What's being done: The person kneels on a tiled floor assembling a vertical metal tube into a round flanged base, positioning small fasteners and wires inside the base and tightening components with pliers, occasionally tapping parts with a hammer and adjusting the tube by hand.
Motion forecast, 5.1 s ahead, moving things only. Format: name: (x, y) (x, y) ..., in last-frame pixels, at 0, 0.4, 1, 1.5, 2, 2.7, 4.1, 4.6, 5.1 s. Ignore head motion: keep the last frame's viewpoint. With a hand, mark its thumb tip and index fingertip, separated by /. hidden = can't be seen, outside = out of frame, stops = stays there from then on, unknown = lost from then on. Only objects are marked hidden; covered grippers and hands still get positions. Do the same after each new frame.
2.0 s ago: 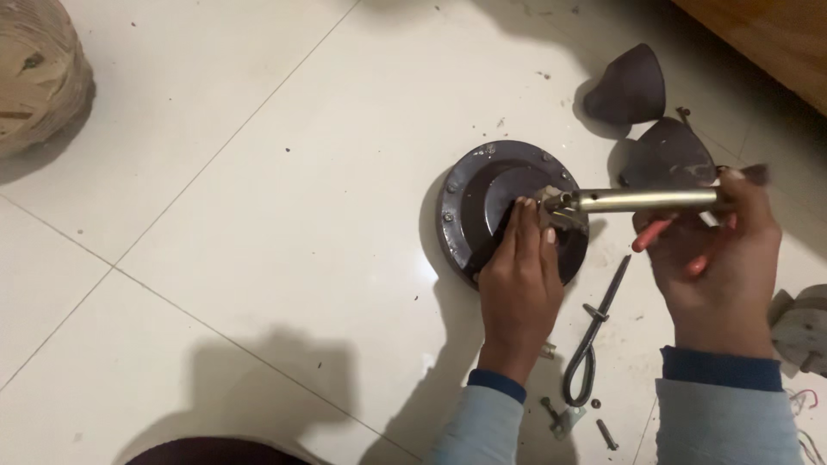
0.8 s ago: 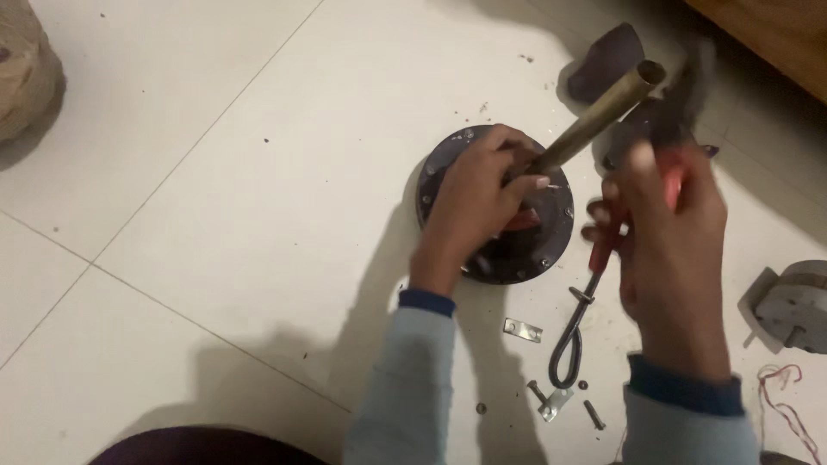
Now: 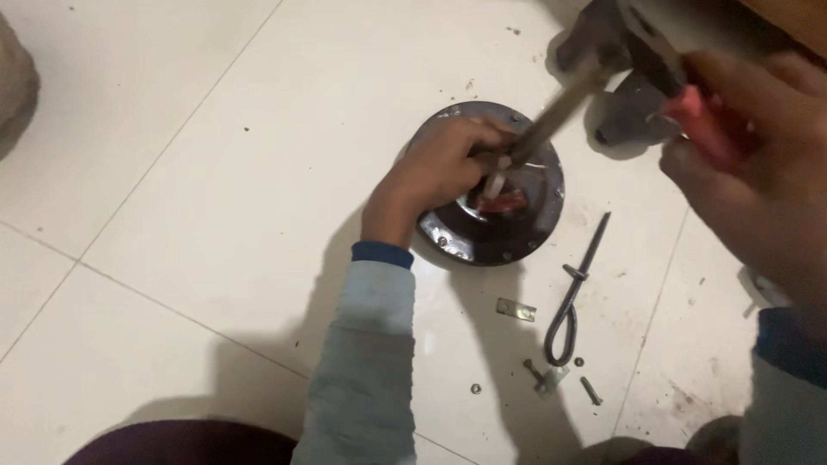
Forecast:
brass-coloured metal tube: (563, 108) (583, 116) (575, 98) (565, 90) (547, 79) (550, 88) (554, 88) (562, 90) (570, 94)
red-handled pliers: (685, 97) (686, 97) (578, 246) (520, 301) (520, 301) (520, 301) (520, 301) (520, 301) (543, 266)
short metal bolt: (534, 372) (534, 372) (534, 372) (534, 372) (561, 282) (525, 183) (525, 171) (529, 174) hidden
left hand: (497, 160)/(517, 149) (506, 159)/(528, 138) (550, 146)/(542, 125) (545, 145)/(524, 117) (534, 135)/(513, 118) (539, 135)/(515, 122) (542, 140)/(517, 125) (543, 136)/(521, 127) (551, 145)/(520, 131)
right hand: (692, 154)/(711, 92) (678, 164)/(690, 84) (552, 262)/(572, 251) (555, 323)/(561, 314) (558, 288)/(550, 281) (522, 186)/(525, 177) (520, 173)/(516, 181) (533, 181)/(531, 182) (481, 281)/(535, 263)

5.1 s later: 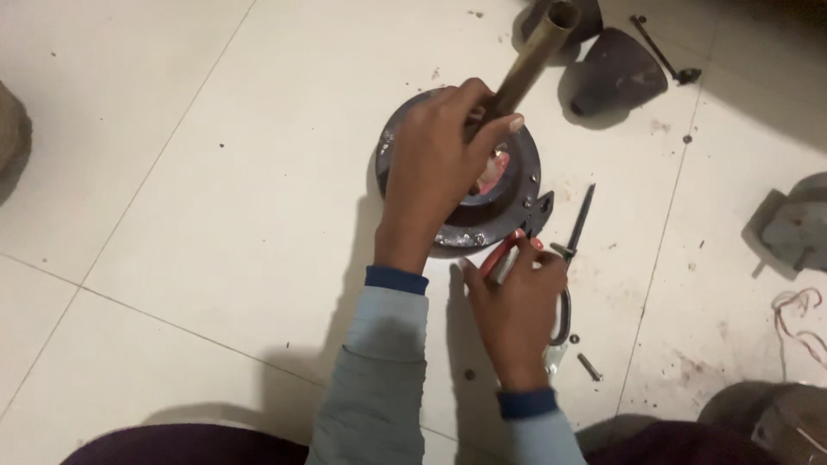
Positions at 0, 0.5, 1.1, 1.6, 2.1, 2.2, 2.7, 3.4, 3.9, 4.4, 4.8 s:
brass-coloured metal tube: (529, 65) (492, 55) (487, 55) (499, 55) (504, 49) (506, 53) (517, 60) (521, 63) stops
red-handled pliers: (521, 239) (555, 254) (579, 176) (524, 166) (529, 171) (557, 145) (580, 162) (555, 182) (533, 198) (552, 197) (541, 197)
left hand: (517, 118)/(486, 109) (503, 117)/(461, 110) (497, 114)/(456, 103) (505, 113)/(469, 92) (502, 116)/(465, 100) (502, 113)/(467, 96) (508, 116)/(472, 101) (514, 117)/(480, 118) (511, 114)/(489, 120) (509, 113)/(489, 123) (508, 119)/(494, 116)
right hand: (475, 264)/(526, 240) (550, 259)/(545, 233) (566, 189)/(571, 160) (519, 166)/(503, 160) (552, 163)/(529, 157) (549, 163)/(520, 159) (583, 171)/(560, 152) (546, 198)/(530, 189) (545, 204)/(525, 190) (538, 203)/(526, 186) (521, 204)/(508, 193)

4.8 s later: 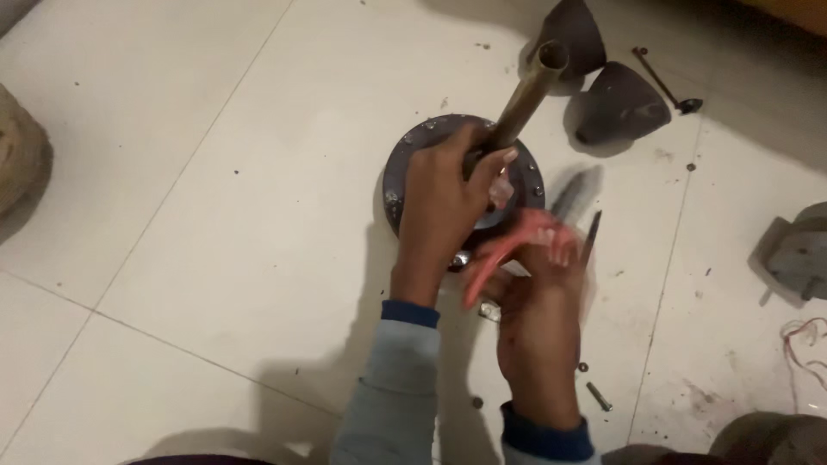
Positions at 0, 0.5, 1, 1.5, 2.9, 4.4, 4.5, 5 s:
brass-coloured metal tube: (523, 99) (518, 101) (515, 103) (497, 100) (475, 94) (486, 89) (488, 93) (474, 90)
red-handled pliers: (545, 236) (531, 238) (511, 237) (520, 240) (591, 317) (593, 336) (593, 336) (583, 314)
dark round flanged base: (464, 192) (459, 193) (457, 194) (450, 196) (446, 191) stops
left hand: (511, 150)/(497, 146) (508, 145)/(497, 142) (498, 145)/(482, 145) (493, 145)/(479, 147) (459, 164)/(440, 147) (471, 169)/(445, 136) (477, 162)/(443, 134) (486, 134)/(449, 160)
right hand: (524, 234)/(512, 222) (526, 234)/(514, 224) (519, 231)/(509, 219) (525, 238)/(514, 227) (599, 303)/(633, 301) (570, 278)/(562, 267) (574, 300)/(578, 298) (543, 322)/(591, 333)

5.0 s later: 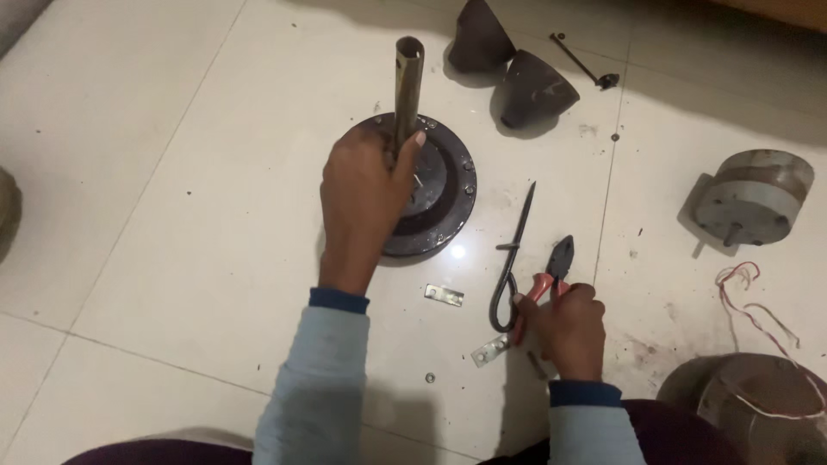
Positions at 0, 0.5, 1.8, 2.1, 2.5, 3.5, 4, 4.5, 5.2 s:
brass-coloured metal tube: (407, 94) (389, 90) (451, 134) (460, 131) (476, 120) (419, 91) (416, 97) (422, 92) (431, 102)
red-handled pliers: (549, 287) (547, 239) (353, 219) (378, 222) (396, 200) (566, 270) stops
dark round flanged base: (402, 185) (402, 184) (421, 185) (426, 185) (425, 184) (409, 187) stops
small metal nut: (430, 377) (430, 377) (430, 377) (430, 377) (430, 377) (430, 377) (424, 276) (418, 155) (418, 153)
left hand: (423, 132)/(397, 160) (412, 136)/(397, 157) (406, 183)/(393, 156) (403, 176)/(392, 164) (400, 175)/(399, 161) (433, 155)/(405, 158) (428, 148)/(407, 160) (418, 153)/(413, 156) (422, 165)/(403, 143)
right hand: (518, 300)/(565, 305) (545, 262)/(521, 240) (380, 247)/(403, 205) (403, 234)/(423, 199) (406, 218)/(431, 188) (565, 278)/(592, 271) (431, 370)/(430, 359) (442, 156)/(438, 144) (435, 161)/(432, 143)

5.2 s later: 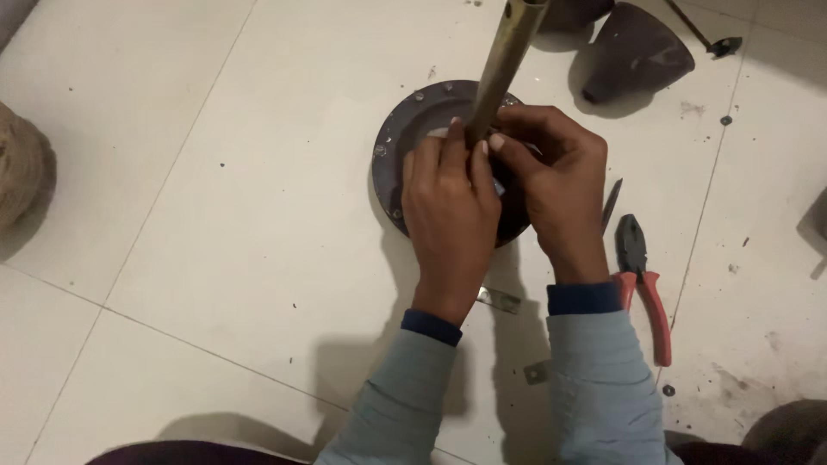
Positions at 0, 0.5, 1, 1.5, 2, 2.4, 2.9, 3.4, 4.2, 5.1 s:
brass-coloured metal tube: (501, 67) (486, 72) (481, 75) (470, 90) (474, 92) (471, 89) (468, 87) (468, 88) (476, 72) (476, 68)
left hand: (482, 144)/(462, 116) (490, 128)/(463, 154) (484, 132)/(461, 156) (481, 137)/(462, 162) (481, 139)/(464, 159) (478, 141)/(460, 163) (480, 137)/(461, 161) (480, 140)/(459, 163) (482, 131)/(463, 165) (493, 124)/(462, 164)
right hand: (497, 139)/(496, 117) (500, 141)/(497, 120) (499, 151)/(500, 133) (500, 154)/(494, 127) (500, 143)/(498, 138) (513, 170)/(498, 134) (515, 175)/(498, 145) (506, 171)/(506, 138) (490, 143)/(491, 136) (500, 153)/(509, 117)

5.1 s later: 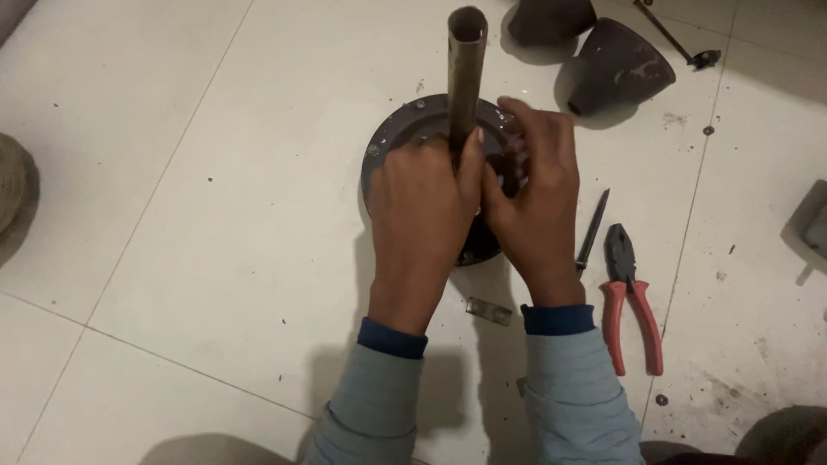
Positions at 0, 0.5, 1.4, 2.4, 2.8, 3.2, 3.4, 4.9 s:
brass-coloured metal tube: (464, 78) (462, 80) (476, 96) (545, 92) (565, 107) (536, 92) (530, 90) (538, 85)
dark round flanged base: (448, 181) (447, 180) (446, 169) (459, 183) (465, 187) (459, 187) stops
left hand: (480, 132)/(451, 172) (475, 138)/(450, 169) (498, 97)/(473, 85) (482, 158)/(472, 168) (498, 171)/(483, 183) (496, 172)/(466, 175) (495, 169)/(463, 159) (489, 163)/(468, 162)
right hand: (487, 161)/(496, 126) (482, 146)/(483, 136) (494, 120)/(493, 109) (499, 166)/(507, 151) (515, 169)/(517, 160) (501, 174)/(511, 147) (500, 174)/(505, 153) (509, 161)/(510, 156)

